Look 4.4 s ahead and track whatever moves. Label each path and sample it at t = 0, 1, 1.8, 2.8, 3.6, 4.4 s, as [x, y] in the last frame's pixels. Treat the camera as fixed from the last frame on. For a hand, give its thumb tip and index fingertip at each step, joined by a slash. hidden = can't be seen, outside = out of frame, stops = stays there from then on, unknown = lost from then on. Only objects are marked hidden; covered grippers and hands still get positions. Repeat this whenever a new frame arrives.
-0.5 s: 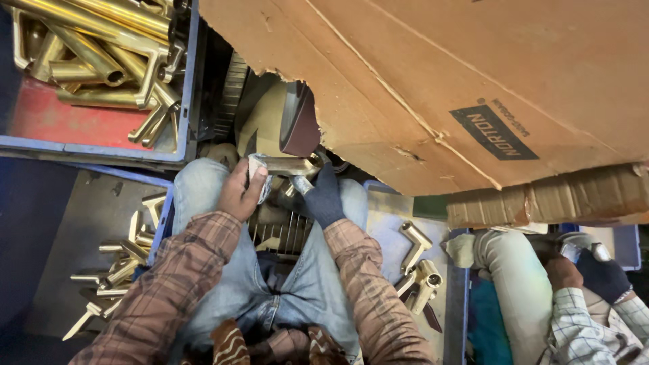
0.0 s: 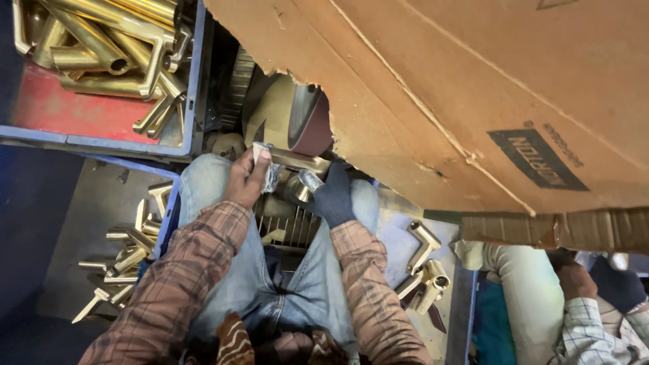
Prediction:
brass lever door handle: [298, 161] [296, 153] [299, 202] [316, 248] [329, 181] [324, 173]
small grey-white cloth rag: [267, 168] [268, 160] [264, 200] [276, 260] [304, 193] [304, 183]
left hand: [266, 154]/[272, 155] [264, 137]/[276, 146] [258, 184]/[272, 181] [273, 233]/[292, 230] [300, 186]/[308, 177] [298, 172]/[305, 172]
right hand: [303, 173]/[322, 164] [304, 162]/[308, 164] [308, 228]/[333, 194] [326, 266]/[347, 226] [339, 199]/[358, 178] [337, 189]/[362, 175]

